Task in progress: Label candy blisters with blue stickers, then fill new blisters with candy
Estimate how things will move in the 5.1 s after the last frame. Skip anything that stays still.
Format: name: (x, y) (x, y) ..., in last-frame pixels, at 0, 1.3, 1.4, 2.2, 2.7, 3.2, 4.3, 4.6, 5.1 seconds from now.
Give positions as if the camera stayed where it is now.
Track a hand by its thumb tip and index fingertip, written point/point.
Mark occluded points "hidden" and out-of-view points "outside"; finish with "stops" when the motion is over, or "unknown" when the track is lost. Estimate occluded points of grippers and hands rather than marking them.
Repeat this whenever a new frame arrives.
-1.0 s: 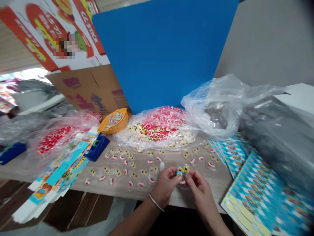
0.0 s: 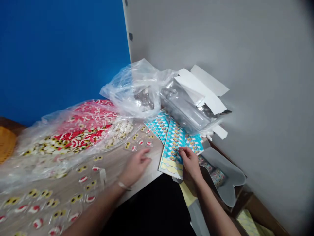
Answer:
clear candy blister with eyes and mouth: (131, 147) (131, 147) (131, 147) (131, 147) (131, 147) (128, 151) (126, 168) (127, 168) (128, 174)
sheet of blue stickers with yellow backing: hidden (174, 142) (173, 142) (173, 147) (179, 148) stops
blue sticker label: hidden hidden hidden (191, 150) (137, 156) (97, 165) (126, 166) (127, 166) (128, 173)
left hand: (146, 157)/(146, 149) (170, 159)/(167, 157) (170, 159)/(168, 157) (170, 162)/(174, 160) (134, 163)/(134, 165) (89, 173)/(93, 175) (123, 170)/(119, 170) (124, 170)/(118, 170) (124, 176)/(120, 177)

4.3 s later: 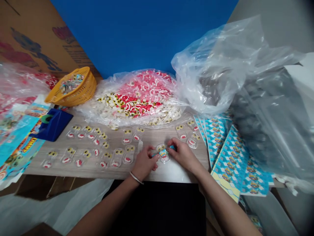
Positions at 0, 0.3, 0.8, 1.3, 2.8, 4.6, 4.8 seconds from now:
clear candy blister with eyes and mouth: (163, 154) (163, 154) (162, 159) (150, 180) (170, 174) hidden hidden
blue sticker label: (163, 152) (163, 152) (162, 157) (148, 179) (165, 172) hidden hidden
left hand: (161, 154)/(156, 152) (160, 154)/(154, 150) (158, 159)/(154, 158) (150, 181)/(152, 181) (173, 173)/(166, 165) (162, 128)/(163, 121) (212, 179)/(209, 168)
right hand: (169, 149)/(169, 148) (169, 150)/(168, 148) (167, 156)/(166, 156) (157, 175)/(155, 174) (180, 175)/(175, 171) (246, 175)/(239, 171) (237, 176)/(233, 171)

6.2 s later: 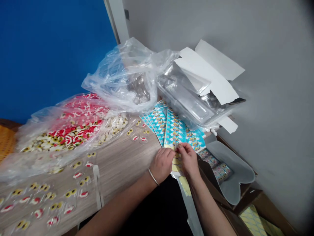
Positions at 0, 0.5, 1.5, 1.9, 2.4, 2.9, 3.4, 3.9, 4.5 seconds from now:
clear candy blister with eyes and mouth: (145, 136) (145, 136) (140, 157) (140, 155) (136, 154) (139, 154) (141, 155) (134, 170) (116, 204)
blue sticker label: (176, 147) (158, 150) (124, 145) (134, 143) (136, 165) (138, 158) (142, 154) (135, 166) (113, 204)
left hand: (172, 158)/(177, 158) (154, 149)/(162, 151) (120, 155)/(123, 156) (131, 151)/(134, 152) (131, 164)/(134, 166) (137, 157)/(130, 162) (140, 152)/(134, 156) (135, 164)/(124, 166) (114, 199)/(119, 203)
right hand: (180, 146)/(180, 147) (161, 159)/(157, 155) (142, 155)/(144, 150) (143, 154)/(145, 150) (142, 160)/(140, 156) (143, 160)/(143, 160) (147, 155)/(146, 151) (141, 167)/(137, 162) (122, 193)/(117, 192)

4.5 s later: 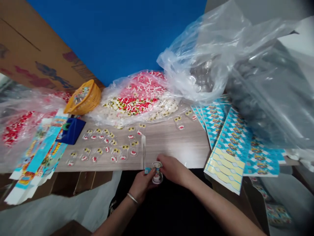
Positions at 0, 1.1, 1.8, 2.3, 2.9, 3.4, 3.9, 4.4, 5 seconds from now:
clear candy blister with eyes and mouth: (157, 172) (173, 162) (171, 148) (165, 149) hidden hidden hidden hidden hidden
sheet of blue stickers with yellow backing: (229, 149) (229, 149) (229, 149) (229, 149) (230, 148) (230, 148) (228, 143) (230, 143) (229, 145)
blue sticker label: (155, 171) (171, 159) (169, 149) (165, 150) hidden hidden hidden hidden hidden
left hand: (157, 168)/(158, 172) (173, 159)/(173, 163) (161, 144)/(159, 144) (163, 146)/(164, 143) unknown
right hand: (163, 167)/(158, 164) (168, 162)/(171, 159) (176, 148)/(176, 151) (170, 150)/(169, 148) unknown

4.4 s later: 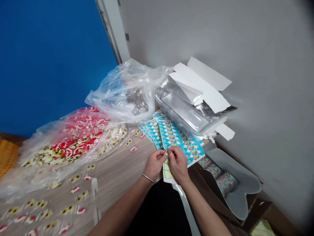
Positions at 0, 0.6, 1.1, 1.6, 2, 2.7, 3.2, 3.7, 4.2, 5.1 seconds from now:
clear candy blister with eyes and mouth: (131, 146) (131, 146) (129, 147) (128, 165) (121, 167) (129, 166) (128, 168) stops
blue sticker label: hidden (178, 151) (97, 156) (100, 164) (124, 169) (110, 159) (116, 157) (116, 157) (114, 159) (127, 167)
left hand: (169, 155)/(168, 154) (168, 157)/(172, 157) (98, 163)/(101, 165) (97, 171)/(101, 173) (122, 170)/(123, 174) (103, 165)/(103, 166) (109, 161)/(108, 161) (110, 161)/(110, 162) (106, 164)/(107, 164) (122, 168)/(122, 167)
right hand: (170, 151)/(167, 152) (177, 156)/(178, 153) (126, 154)/(127, 146) (126, 170)/(130, 161) (127, 163)/(128, 163) (136, 163)/(134, 160) (130, 173)/(131, 168) (125, 176)/(128, 162) (125, 176)/(129, 162) (132, 164)/(133, 162)

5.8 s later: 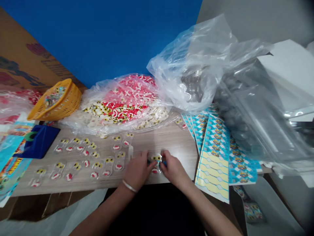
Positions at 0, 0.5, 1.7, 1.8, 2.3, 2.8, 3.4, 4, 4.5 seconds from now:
clear candy blister with eyes and mouth: (156, 164) (141, 185) (157, 194) (155, 189) (155, 178) (158, 181) (150, 183) hidden hidden
blue sticker label: (156, 162) (139, 184) (153, 194) (151, 188) (151, 177) (156, 181) (150, 184) hidden hidden
left hand: (156, 164)/(150, 159) (141, 186)/(144, 189) (157, 201)/(163, 195) (155, 190)/(159, 186) (156, 177)/(151, 172) (148, 181)/(146, 177) (150, 180)/(153, 172) unknown
right hand: (163, 163)/(161, 158) (148, 181)/(145, 176) (157, 200)/(159, 186) (158, 188)/(159, 181) (156, 182)/(161, 184) (161, 183)/(162, 184) (154, 186)/(155, 185) (167, 152)/(167, 149) (181, 125)/(181, 122)

